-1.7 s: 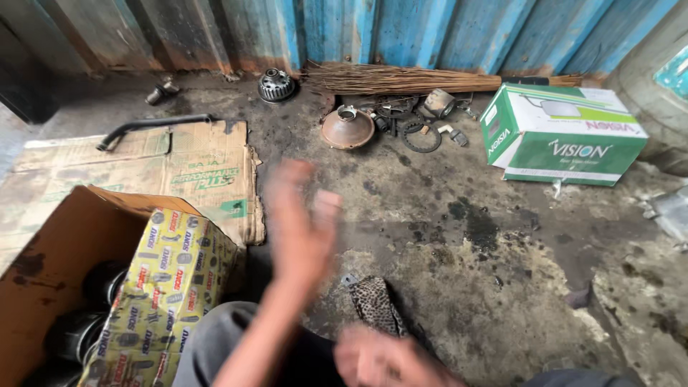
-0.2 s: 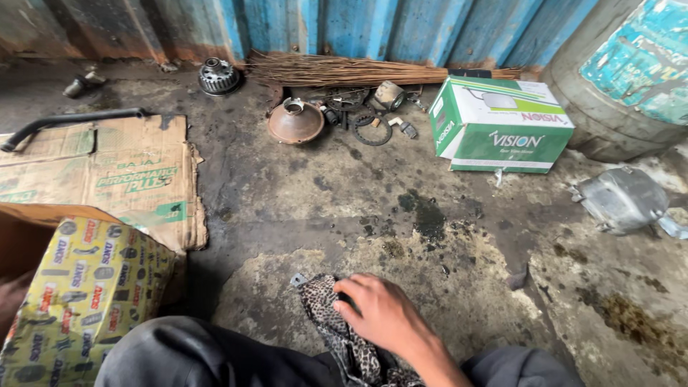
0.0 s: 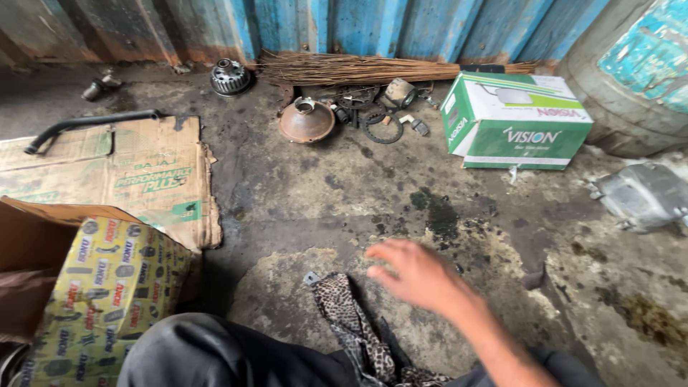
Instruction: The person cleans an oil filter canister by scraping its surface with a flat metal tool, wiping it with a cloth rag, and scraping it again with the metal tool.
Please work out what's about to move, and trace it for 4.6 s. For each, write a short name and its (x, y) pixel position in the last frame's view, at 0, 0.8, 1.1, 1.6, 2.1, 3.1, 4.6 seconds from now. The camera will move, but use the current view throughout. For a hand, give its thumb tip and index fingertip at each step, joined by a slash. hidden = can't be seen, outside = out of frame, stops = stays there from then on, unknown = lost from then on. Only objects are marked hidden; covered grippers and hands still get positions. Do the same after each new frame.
leopard-print cloth rag: (355, 328) (355, 328) (355, 328) (355, 328) (355, 328) (355, 328) (343, 225)
right hand: (369, 274)/(367, 257) (369, 256)/(369, 247) (367, 258)/(367, 249) (367, 256)/(367, 246) (363, 261)/(364, 250) (381, 275)/(393, 267) (366, 233)/(361, 228)

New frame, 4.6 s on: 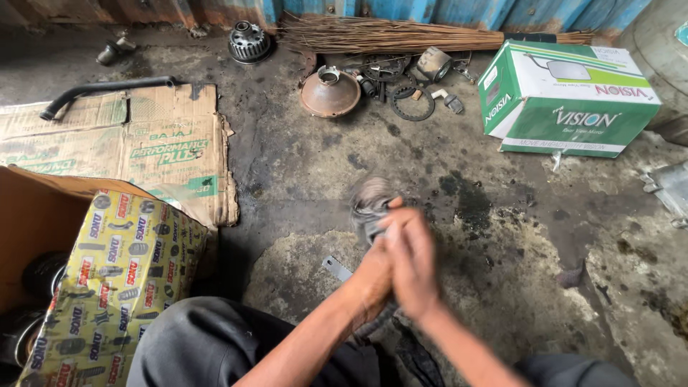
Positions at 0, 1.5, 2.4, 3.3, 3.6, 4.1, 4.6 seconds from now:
black oil filter canister: hidden (391, 238) (393, 235) (362, 206) (359, 208) (362, 216) (364, 219)
flat metal scraper blade: (339, 270) (432, 206) (482, 184) (448, 186) (417, 196) stops
leopard-print cloth rag: (373, 213) (322, 271) (330, 306) stops
left hand: (412, 245)/(419, 229) (366, 241)/(353, 241) (393, 276)/(371, 212) (355, 189)/(360, 190) (347, 181)/(365, 195) (352, 185)/(370, 198) (358, 187)/(374, 202)
right hand: (397, 222)/(392, 217) (419, 205)/(412, 206) (473, 183)/(473, 180) (443, 188)/(443, 184) (402, 199)/(401, 189) (397, 210)/(399, 205) (393, 207)/(394, 207)

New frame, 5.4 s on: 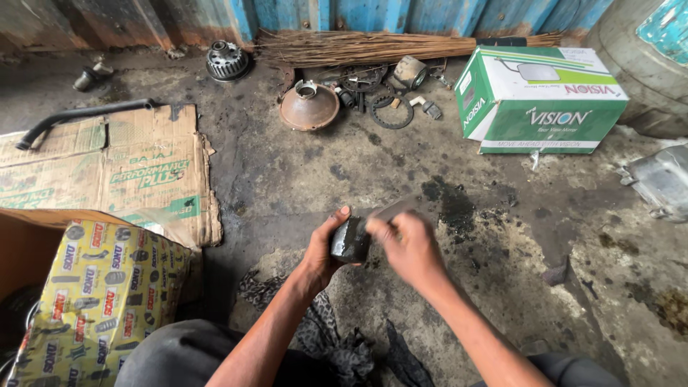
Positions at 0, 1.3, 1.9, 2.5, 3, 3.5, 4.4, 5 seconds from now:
flat metal scraper blade: (391, 213) (394, 196) (396, 204) (388, 209) (396, 206) (382, 217) (389, 207) (391, 207)
right hand: (374, 225)/(377, 230) (368, 223)/(368, 224) (370, 221)/(370, 224) (370, 227)/(372, 230) (373, 227)/(372, 224) (367, 241)/(370, 240) (366, 237)/(371, 238) (366, 231)/(376, 236)

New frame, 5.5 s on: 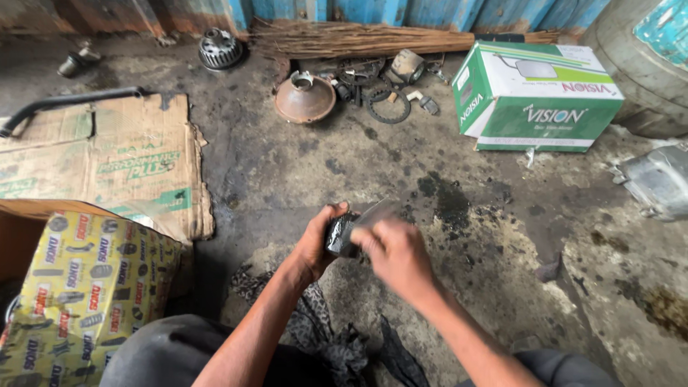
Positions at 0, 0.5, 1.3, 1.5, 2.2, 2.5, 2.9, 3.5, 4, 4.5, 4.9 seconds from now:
flat metal scraper blade: (373, 216) (364, 232) (364, 229) (371, 218) (377, 212) (382, 202) (395, 200) (390, 205) (379, 204) (363, 225) (384, 199)
right hand: (356, 236)/(373, 247) (360, 240)/(366, 243) (359, 237)/(364, 236) (361, 235)/(363, 239) (363, 232)/(366, 235) (361, 228)/(367, 233) (367, 221)/(371, 225) (370, 227)/(379, 235) (368, 229)/(374, 228) (363, 238)/(369, 243) (366, 227)/(369, 231)

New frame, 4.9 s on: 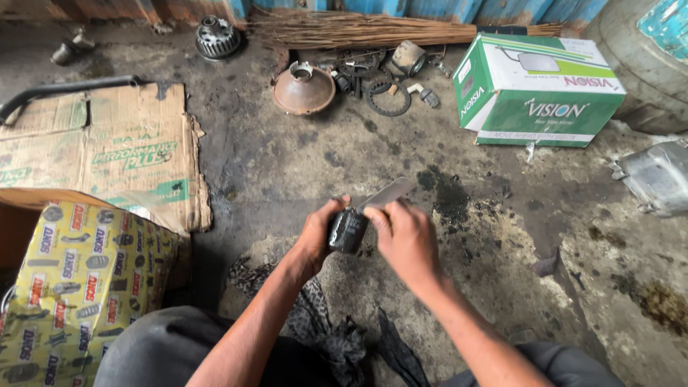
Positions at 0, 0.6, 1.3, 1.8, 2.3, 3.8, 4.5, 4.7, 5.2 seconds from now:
flat metal scraper blade: (385, 195) (383, 198) (363, 221) (370, 214) (385, 204) (359, 222) (360, 229) (376, 211) (364, 221)
right hand: (367, 222)/(370, 227) (365, 221)/(366, 223) (358, 229)/(361, 231) (362, 224)/(370, 236) (363, 225)/(367, 234) (349, 243)/(354, 248) (347, 247)/(353, 251) (358, 235)/(360, 241) (353, 237)/(353, 236)

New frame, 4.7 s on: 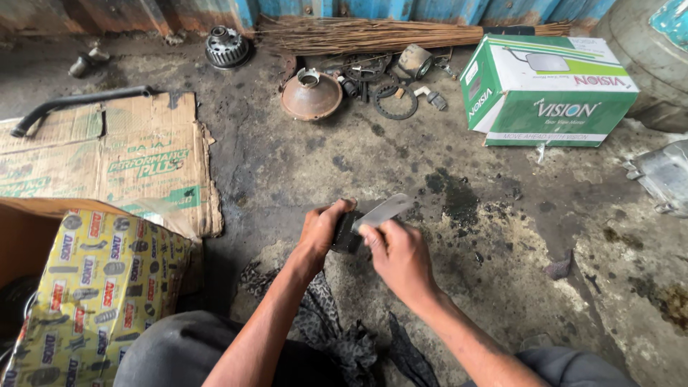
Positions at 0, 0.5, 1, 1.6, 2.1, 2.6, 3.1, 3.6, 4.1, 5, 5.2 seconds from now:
black oil filter canister: (346, 231) (346, 229) (347, 229) (348, 230) (347, 229) (350, 227) (349, 225) (361, 228) stops
flat metal scraper blade: (382, 213) (370, 223) (375, 220) (367, 236) (364, 233) (386, 221) (388, 218) (418, 201) (415, 205) (419, 204) (414, 209)
left hand: (346, 203)/(350, 217) (344, 201)/(350, 214) (345, 202)/(351, 216) (346, 201)/(351, 215) (343, 200)/(349, 215) (338, 200)/(346, 212) (330, 202)/(343, 216) (342, 196)/(368, 210) (345, 200)/(363, 212) (342, 202)/(362, 205) (341, 196)/(363, 209)
right hand: (363, 236)/(366, 243) (359, 239)/(359, 238) (363, 242)/(363, 239) (361, 247)/(360, 242) (356, 248)/(356, 246) (363, 240)/(364, 243) (366, 238)/(368, 244) (391, 218)/(388, 223) (386, 219)/(383, 225) (396, 213)/(392, 216) (396, 215)/(392, 213)

